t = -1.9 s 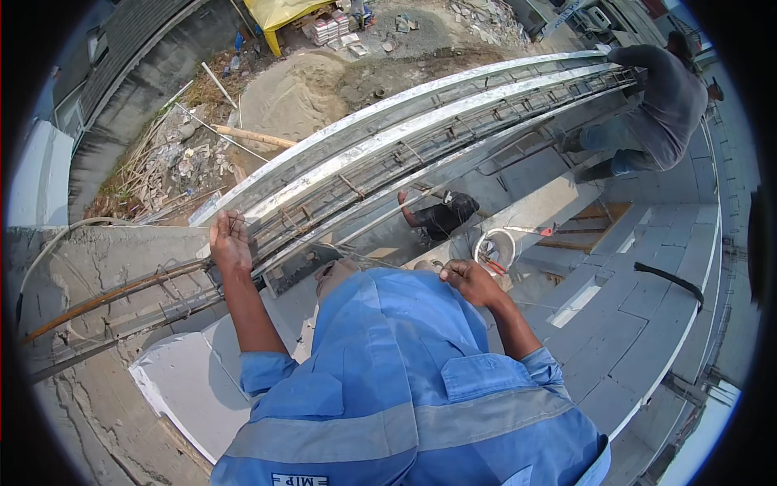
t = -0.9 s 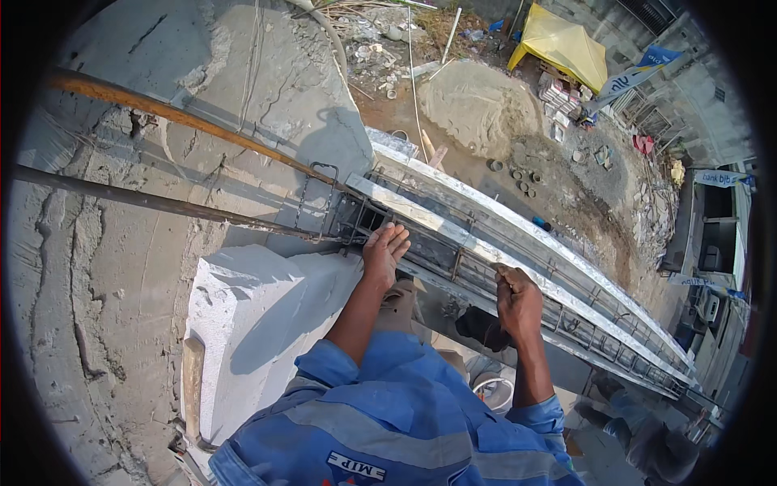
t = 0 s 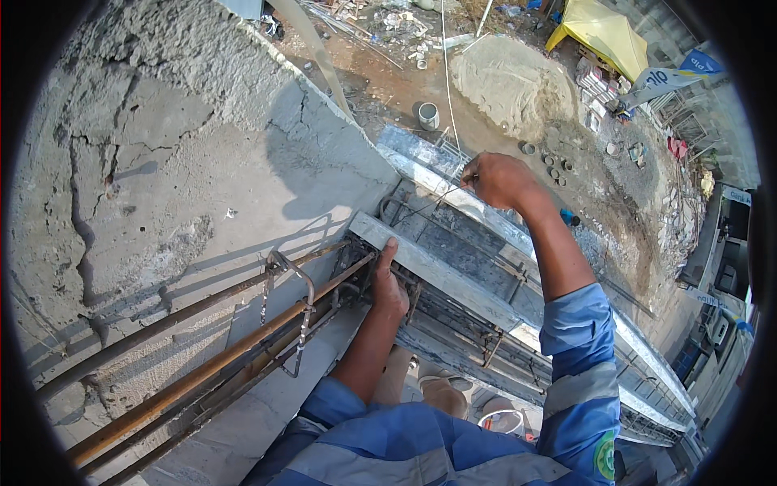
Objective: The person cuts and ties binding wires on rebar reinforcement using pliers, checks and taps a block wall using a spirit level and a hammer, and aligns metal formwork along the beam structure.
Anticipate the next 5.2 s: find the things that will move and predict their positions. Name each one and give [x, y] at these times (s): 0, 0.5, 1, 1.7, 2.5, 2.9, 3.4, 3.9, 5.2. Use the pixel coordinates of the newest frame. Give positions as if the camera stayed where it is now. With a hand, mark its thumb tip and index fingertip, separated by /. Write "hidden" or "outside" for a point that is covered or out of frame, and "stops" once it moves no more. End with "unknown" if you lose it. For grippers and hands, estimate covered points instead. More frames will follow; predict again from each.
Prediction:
thin binding wire: [437, 198] [422, 195] [393, 200] [402, 208] [403, 200] [394, 223] [367, 235] hidden hidden
left hand: [391, 241]/[396, 235] [376, 238]/[394, 231] [373, 235]/[377, 239] [384, 253]/[392, 243] [390, 253]/[394, 250] [389, 254]/[396, 250] [365, 264]/[366, 259] [349, 232]/[343, 239] [595, 304]/[586, 298]
right hand: [478, 180]/[467, 178] [443, 181]/[437, 181] [425, 202]/[419, 198] [433, 211]/[426, 200] [441, 189]/[435, 187] [423, 222]/[422, 222] [394, 223]/[390, 222] [365, 232]/[366, 225] [407, 329]/[414, 317]

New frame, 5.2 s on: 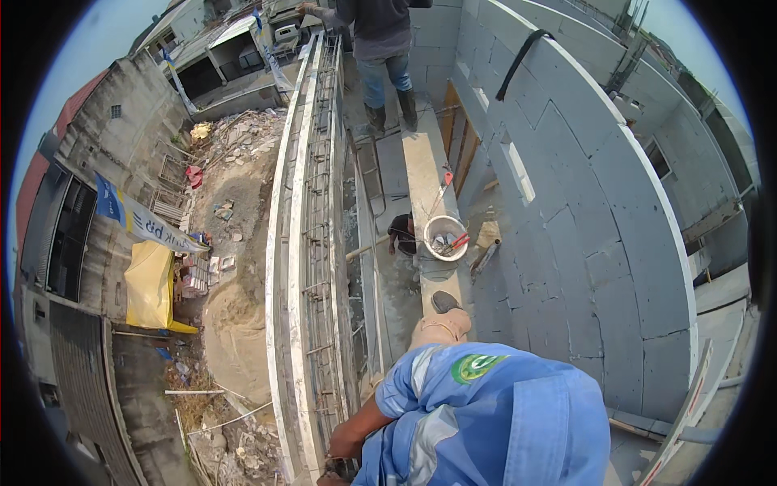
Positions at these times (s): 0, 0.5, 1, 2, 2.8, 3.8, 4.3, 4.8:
thin binding wire: hidden [348, 461] [341, 458] [353, 484] [310, 473] hidden hidden hidden
left hand: [279, 328]/[284, 330] [331, 470]/[338, 473] [331, 467]/[334, 468] outside [339, 473]/[343, 472] [320, 466]/[326, 468] [280, 433]/[285, 435] [313, 482]/[318, 483]
right hand: [356, 451]/[350, 448] [353, 438]/[354, 437] [336, 453]/[336, 453] [369, 480]/[370, 481] [291, 472]/[293, 476] outside [308, 483]/[309, 478] outside

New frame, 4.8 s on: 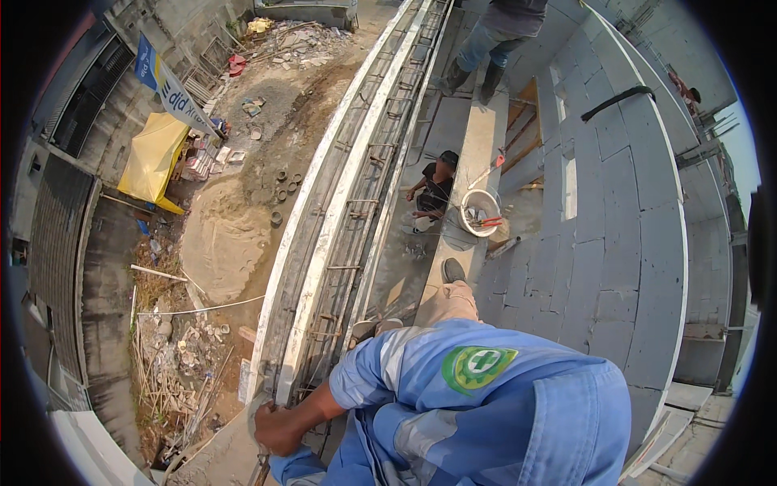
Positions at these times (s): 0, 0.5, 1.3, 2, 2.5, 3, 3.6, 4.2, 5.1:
right hand: [282, 437]/[278, 429] [336, 439]/[330, 435] [475, 253]/[478, 247] [437, 188]/[439, 188] [419, 204]/[418, 202] [414, 217]/[415, 215] [440, 296]/[439, 297] [468, 277]/[465, 274] [583, 214]/[594, 208]

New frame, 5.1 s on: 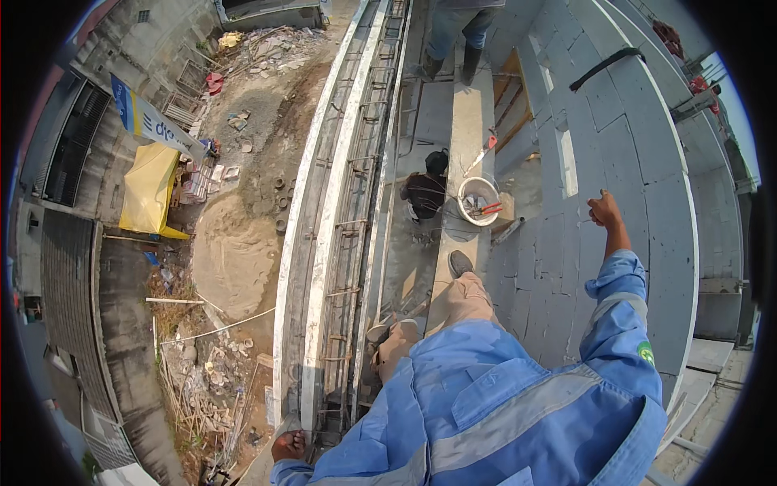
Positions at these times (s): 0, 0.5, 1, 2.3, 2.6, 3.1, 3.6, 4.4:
red-handled pliers: [488, 209] [488, 209] [488, 209] [488, 209] [488, 209] [488, 209] [495, 192] [411, 251]
left hand: [299, 432]/[297, 433] [301, 425]/[300, 425] [299, 420]/[299, 426] [297, 428]/[297, 428] [295, 430]/[288, 429] [412, 363]/[410, 368] [458, 384]/[459, 391] [282, 422]/[284, 439]
right hand: [589, 201]/[600, 192] [586, 213]/[595, 199] [573, 212]/[577, 202] [513, 273]/[513, 268] [531, 283]/[532, 280] [503, 254]/[503, 254] [490, 219]/[490, 216] [438, 225]/[426, 226]

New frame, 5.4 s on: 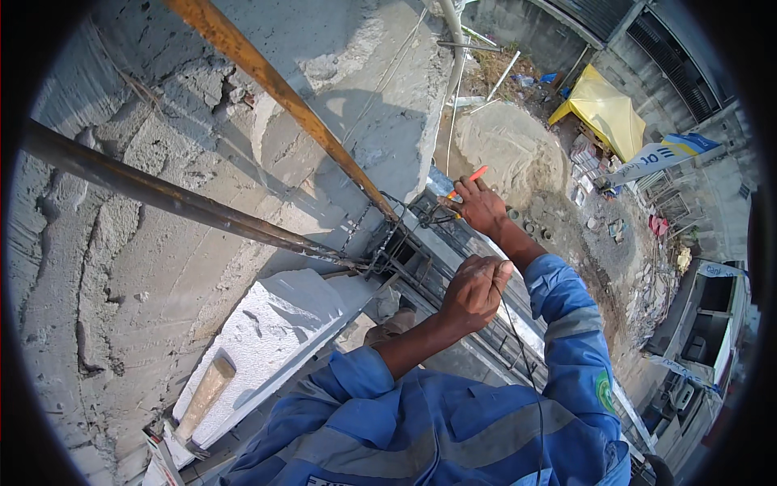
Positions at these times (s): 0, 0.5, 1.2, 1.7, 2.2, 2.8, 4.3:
red-handled pliers: [452, 197] [452, 231] [440, 223] [440, 216] [456, 227] [461, 221] [453, 203]
thin binding wire: [510, 318] [486, 345] [423, 230] [424, 225] [426, 230] [487, 271] [494, 272]
left hand: [507, 270]/[503, 270] [494, 327]/[496, 309] [453, 285]/[457, 256] [445, 290]/[450, 253] [447, 286]/[459, 245] [449, 288]/[450, 262] [439, 275]/[425, 252]
right hand: [458, 207]/[452, 198] [463, 236]/[463, 229] [449, 241]/[461, 234] [455, 222]/[450, 205] [466, 254]/[475, 246] [467, 251]/[483, 250] [476, 208]/[475, 200]

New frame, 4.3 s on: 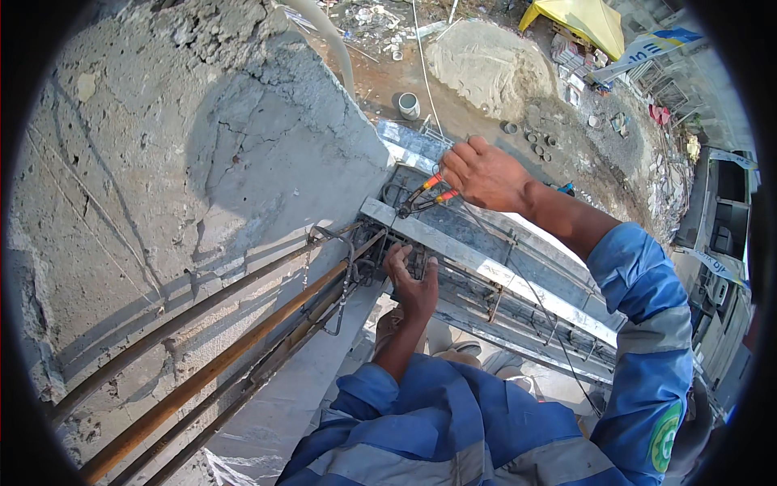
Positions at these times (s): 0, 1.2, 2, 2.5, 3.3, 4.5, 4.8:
red-handled pliers: [424, 196] [417, 190] [432, 191] [418, 195] [444, 184] [591, 406] [642, 472]
thin binding wire: [504, 261] [387, 216] [398, 219] [394, 217] [398, 213] hidden hidden
left hand: [440, 264]/[416, 243] [442, 191]/[458, 181] [423, 178]/[447, 172] [426, 166]/[450, 153] [434, 184]/[460, 186] [526, 394]/[529, 388] [526, 366]/[521, 364]
right hand: [461, 179]/[458, 169] [473, 191]/[464, 181] [460, 209]/[473, 202] [448, 177]/[456, 151] [470, 200]/[489, 198] [570, 436]/[581, 405] [613, 476]/[632, 455]

